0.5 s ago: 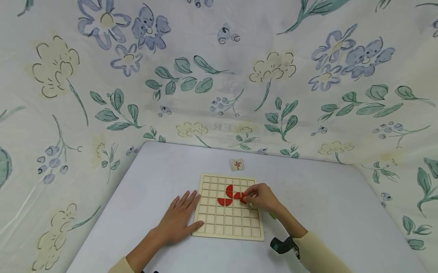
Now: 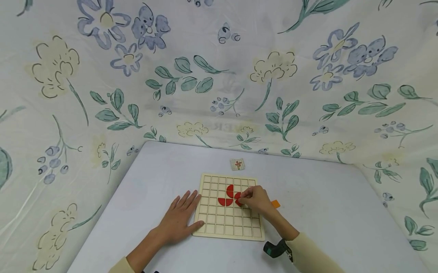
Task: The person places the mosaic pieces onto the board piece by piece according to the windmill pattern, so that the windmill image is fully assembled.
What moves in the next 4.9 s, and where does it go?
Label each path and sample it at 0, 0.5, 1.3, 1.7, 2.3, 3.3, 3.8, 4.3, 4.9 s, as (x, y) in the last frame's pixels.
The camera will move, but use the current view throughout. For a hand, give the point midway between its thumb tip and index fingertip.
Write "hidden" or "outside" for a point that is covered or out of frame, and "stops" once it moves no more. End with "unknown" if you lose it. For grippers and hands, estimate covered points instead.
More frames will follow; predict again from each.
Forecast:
red quarter-circle tile: hidden (271, 208) (271, 208) (271, 208) (271, 208) (273, 207) (272, 196) (260, 198) (246, 203)
right hand: (236, 200) (234, 204) (250, 202) (260, 200) (266, 205) (265, 209) (265, 197) (256, 199) (242, 205)

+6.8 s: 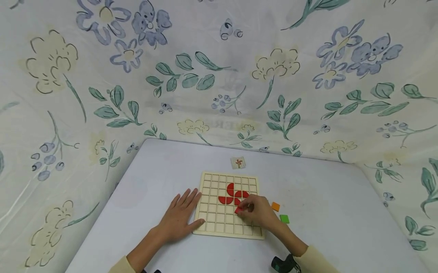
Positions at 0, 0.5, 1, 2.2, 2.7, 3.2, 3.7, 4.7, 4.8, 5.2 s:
green square tile: (265, 202) (265, 202) (265, 202) hidden (265, 204) (266, 204) (266, 204) (233, 208) (230, 208) (228, 210)
right hand: (234, 211) (234, 212) (232, 210) (250, 208) (260, 206) (261, 205) (261, 205) (228, 208) (225, 208) (223, 211)

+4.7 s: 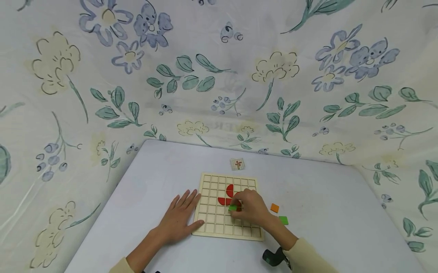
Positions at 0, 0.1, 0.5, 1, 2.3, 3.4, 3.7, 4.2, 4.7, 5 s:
orange square tile: (274, 208) (274, 208) (274, 208) (274, 208) hidden (272, 204) (268, 203) (254, 200) (237, 201) (229, 212)
right hand: (227, 209) (225, 209) (222, 212) (224, 214) (253, 215) (266, 206) (263, 204) (248, 202) (231, 205) (223, 214)

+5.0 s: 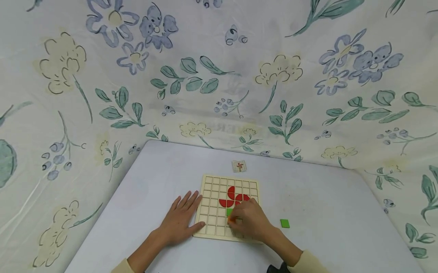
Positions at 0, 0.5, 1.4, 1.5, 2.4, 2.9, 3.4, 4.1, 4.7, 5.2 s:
green square tile: (285, 223) (285, 223) (285, 223) (285, 223) (286, 222) (286, 222) (287, 223) (266, 219) (248, 220) (240, 224)
right hand: (225, 222) (225, 226) (231, 227) (235, 228) (265, 228) (276, 225) (278, 227) (257, 222) (238, 223) (231, 228)

